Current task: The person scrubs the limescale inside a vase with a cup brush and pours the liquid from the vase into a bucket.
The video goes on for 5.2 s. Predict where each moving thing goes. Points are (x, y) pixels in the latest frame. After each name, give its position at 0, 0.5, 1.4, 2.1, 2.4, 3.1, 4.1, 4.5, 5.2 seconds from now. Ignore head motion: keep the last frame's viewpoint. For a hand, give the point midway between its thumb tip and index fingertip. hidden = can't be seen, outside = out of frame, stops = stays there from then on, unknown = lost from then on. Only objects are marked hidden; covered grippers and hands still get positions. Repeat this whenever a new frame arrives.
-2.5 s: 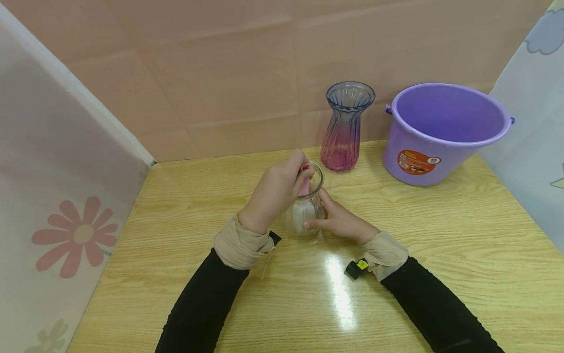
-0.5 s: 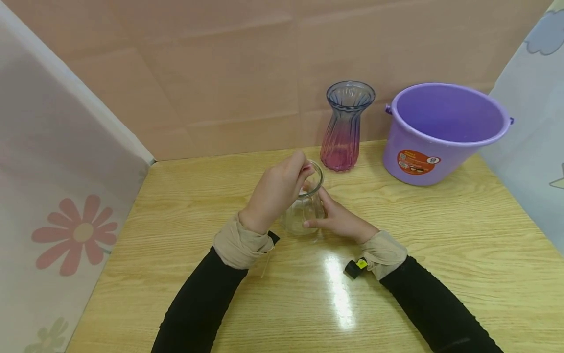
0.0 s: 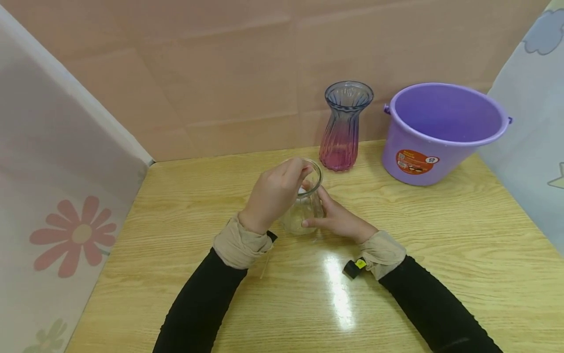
pink-handled white sponge cup brush: (300, 189) (301, 185) (293, 177) (289, 177) (282, 173) (264, 162) (237, 155) (216, 152) (216, 159)
left hand: (312, 171) (312, 173) (292, 157) (278, 145) (268, 138) (239, 114) (197, 108) (175, 106) (186, 125)

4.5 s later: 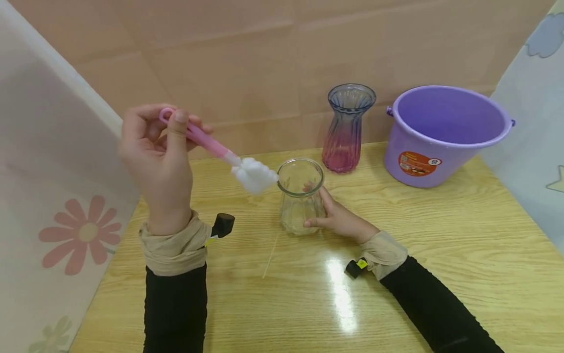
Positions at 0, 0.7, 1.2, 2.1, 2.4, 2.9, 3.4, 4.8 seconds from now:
pink-handled white sponge cup brush: (222, 152) (220, 159) (232, 173) (233, 171) (236, 179) (237, 187) (240, 192) (239, 193)
left hand: (183, 108) (192, 126) (210, 143) (197, 162) (204, 170) (212, 186) (219, 196) (223, 200)

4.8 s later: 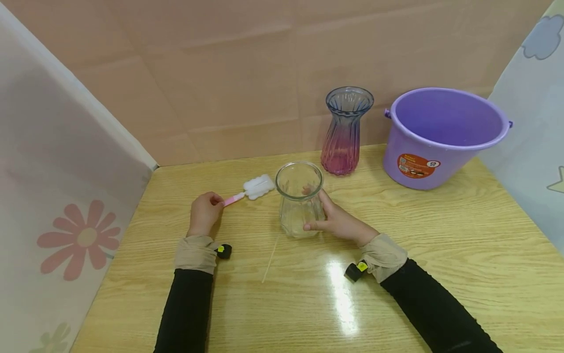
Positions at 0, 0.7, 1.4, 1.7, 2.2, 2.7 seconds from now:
left hand: (223, 203) (238, 184) (281, 202) (299, 207) (302, 210) (306, 212)

